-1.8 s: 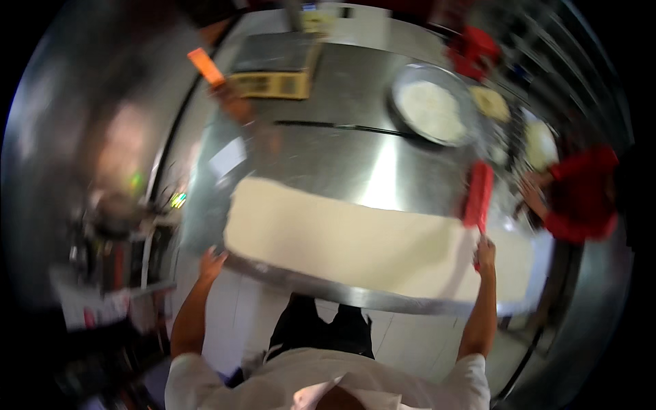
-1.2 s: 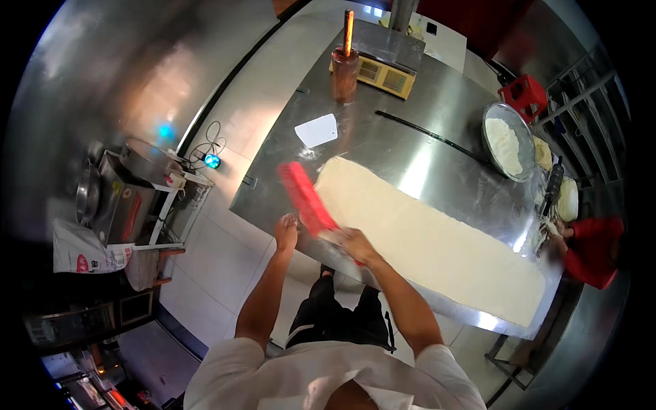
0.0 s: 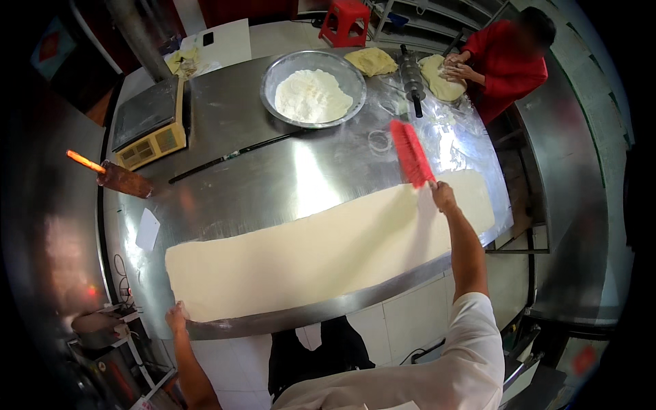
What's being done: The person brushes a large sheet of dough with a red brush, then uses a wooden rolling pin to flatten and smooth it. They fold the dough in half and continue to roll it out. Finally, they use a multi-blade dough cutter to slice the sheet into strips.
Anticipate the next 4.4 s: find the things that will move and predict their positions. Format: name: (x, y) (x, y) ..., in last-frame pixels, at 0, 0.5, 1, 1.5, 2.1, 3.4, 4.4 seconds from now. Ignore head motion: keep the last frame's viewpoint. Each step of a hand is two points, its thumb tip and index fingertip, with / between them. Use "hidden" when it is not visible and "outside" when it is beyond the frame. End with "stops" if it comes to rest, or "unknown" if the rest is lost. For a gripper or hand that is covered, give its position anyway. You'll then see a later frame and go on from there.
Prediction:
red hand brush: (414, 160) (406, 163) (242, 330) (172, 272) hidden (466, 248) (482, 190)
long dough sheet: (328, 251) (328, 251) (307, 254) (301, 258) (322, 251) (407, 222) (462, 205)
left hand: (178, 302)/(179, 306) (183, 298)/(186, 297) (188, 290)/(197, 290) (190, 283)/(193, 281) (189, 292)/(192, 291) (471, 217)/(472, 205) (502, 213)/(498, 215)
right hand: (430, 181)/(434, 190) (426, 188)/(428, 200) (286, 346)/(288, 339) (214, 326)/(225, 328) (341, 296)/(343, 311) (469, 264)/(466, 272) (496, 193)/(495, 192)

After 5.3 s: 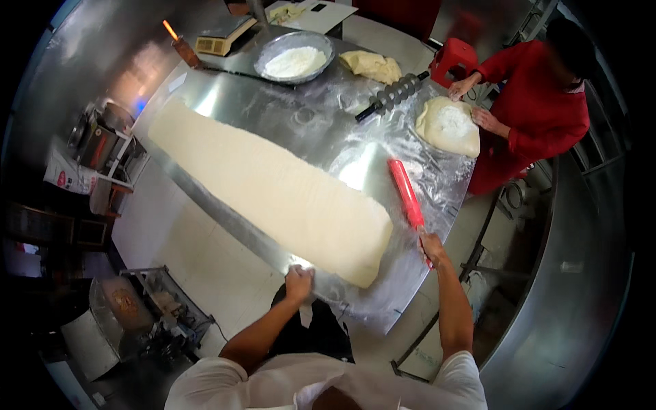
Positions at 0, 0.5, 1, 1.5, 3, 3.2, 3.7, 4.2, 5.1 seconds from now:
red hand brush: (409, 200) (340, 213) (361, 221) (311, 198) (291, 168) (347, 177) (393, 195) (412, 210) (299, 231)
long dough sheet: (261, 182) (255, 186) (253, 181) (255, 185) (241, 175) (247, 173) (260, 182) (261, 184) (234, 161)
left hand: (310, 270)/(306, 268) (301, 250)/(303, 257) (322, 246)/(325, 246) (307, 260)/(310, 259) (250, 217)/(259, 217) (252, 218)/(261, 219) (270, 227)/(278, 228) (286, 239)/(292, 239) (204, 179)/(220, 180)
right hand: (420, 227)/(421, 249) (367, 244)/(367, 258) (395, 243)/(395, 251) (340, 221)/(336, 224) (301, 193)/(304, 199) (348, 208)/(347, 218) (403, 221)/(407, 234) (428, 238)/(432, 244) (307, 270)/(310, 284)

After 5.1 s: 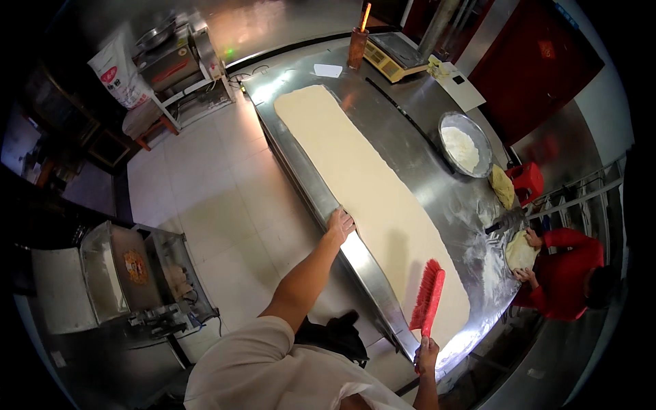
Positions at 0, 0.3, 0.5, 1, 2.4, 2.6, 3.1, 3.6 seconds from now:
red hand brush: (428, 304) (428, 281) (411, 240) (339, 185) (318, 180) (352, 228) (389, 300) (414, 346)
long dough sheet: (374, 203) (370, 190) (369, 189) (355, 174) (352, 175) (359, 187) (379, 220) (402, 251)
left hand: (340, 206)/(346, 211) (316, 170)/(321, 177) (299, 151)/(297, 158) (290, 105)/(282, 97) (297, 93)/(300, 96) (295, 94)/(298, 98) (278, 109)/(280, 115) (335, 193)/(335, 194)
right hand: (428, 337)/(423, 347) (420, 313)/(416, 323) (406, 272)/(402, 282) (337, 219)/(341, 220) (316, 178)/(303, 182) (347, 222)/(333, 224) (378, 292)/(362, 293) (402, 343)/(387, 347)

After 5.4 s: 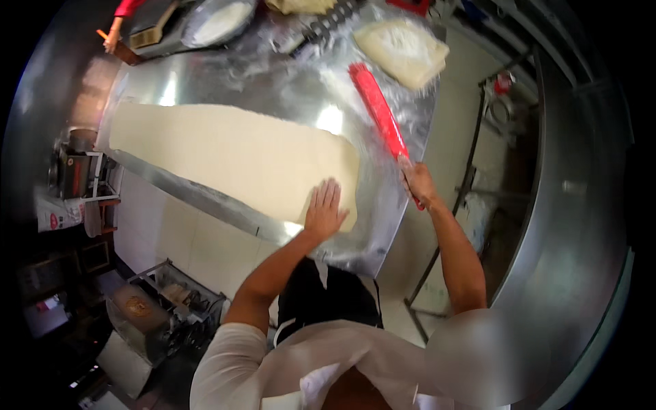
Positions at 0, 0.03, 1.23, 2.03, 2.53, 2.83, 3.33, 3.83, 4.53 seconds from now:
red hand brush: (385, 123) (385, 128) (365, 230) (370, 235) (376, 210) (350, 165) (280, 192) (257, 150) (121, 147)
left hand: (347, 212)/(337, 185) (347, 212)/(338, 185) (293, 229)/(305, 204) (330, 236)/(343, 210) (304, 197)/(301, 172) (289, 201)/(279, 178) (262, 202)/(248, 182) (210, 178)/(196, 163) (141, 151)/(134, 154)
right hand: (401, 155)/(404, 180) (401, 163)/(405, 187) (364, 260)/(349, 274) (360, 261)/(351, 276) (407, 235)/(418, 243) (388, 192)/(406, 205) (341, 193)/(362, 205) (321, 170)/(332, 185) (172, 147)/(181, 153)

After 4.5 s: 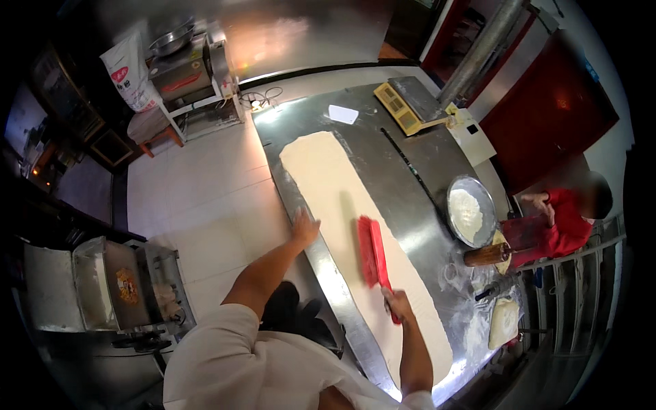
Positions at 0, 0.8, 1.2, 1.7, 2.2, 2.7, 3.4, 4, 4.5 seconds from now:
red hand brush: (375, 261) (402, 171) stops
long dough sheet: (364, 246) (361, 254) (356, 245) (351, 222) (349, 219) (349, 219) (349, 219) (349, 219) (355, 234)
white plastic dough scraper: (342, 115) (342, 115) (342, 115) (342, 115) (326, 122) (311, 138) (345, 146) (346, 138) (287, 154)
left hand: (319, 221)/(304, 206) (297, 155)/(291, 154) (300, 149)/(299, 147) (302, 152)/(300, 143) (316, 162)/(317, 147) (317, 164)/(321, 150) (337, 157)/(335, 141) (322, 153)/(325, 137) (296, 155)/(291, 151)
right hand: (384, 290)/(387, 303) (397, 191)/(406, 186) (316, 143)/(312, 136) (338, 127)/(335, 116) (339, 122)/(338, 120) (323, 133)/(322, 135) (352, 152)/(355, 150) (343, 147)/(348, 150) (287, 167)/(290, 168)

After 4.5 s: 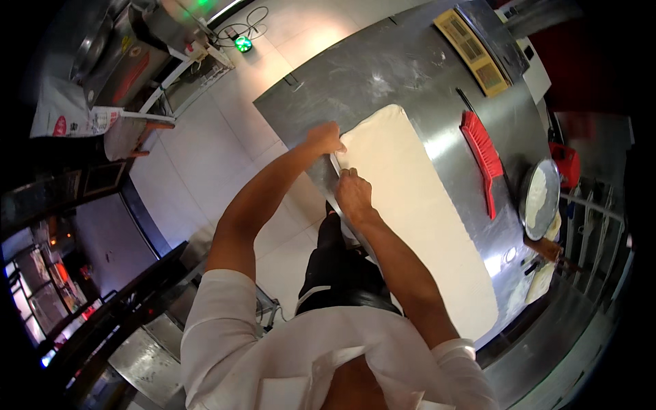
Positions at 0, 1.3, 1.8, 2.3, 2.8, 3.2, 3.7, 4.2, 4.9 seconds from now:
long dough sheet: (425, 225) (415, 240) (415, 240) (415, 240) (415, 240) (415, 240) (415, 240) (419, 254) (427, 252)
white plastic dough scraper: (335, 163) (379, 142) (347, 119) (451, 147) (450, 213) (481, 252) (488, 270) (489, 286) (448, 355)
left hand: (344, 152)/(333, 141) (368, 178)/(369, 155) (369, 171)/(372, 145) (400, 155)/(399, 126) (422, 229)/(435, 206) (421, 219)/(435, 198) (461, 269)/(474, 253) (477, 272)/(481, 261) (488, 295)/(480, 288)
right hand: (342, 184)/(345, 182) (394, 148)/(389, 141) (368, 111)/(367, 111) (452, 154)/(454, 155) (458, 224)/(456, 225) (481, 258)/(481, 257) (492, 275)/(491, 273) (493, 285)/(491, 284) (446, 354)/(444, 350)

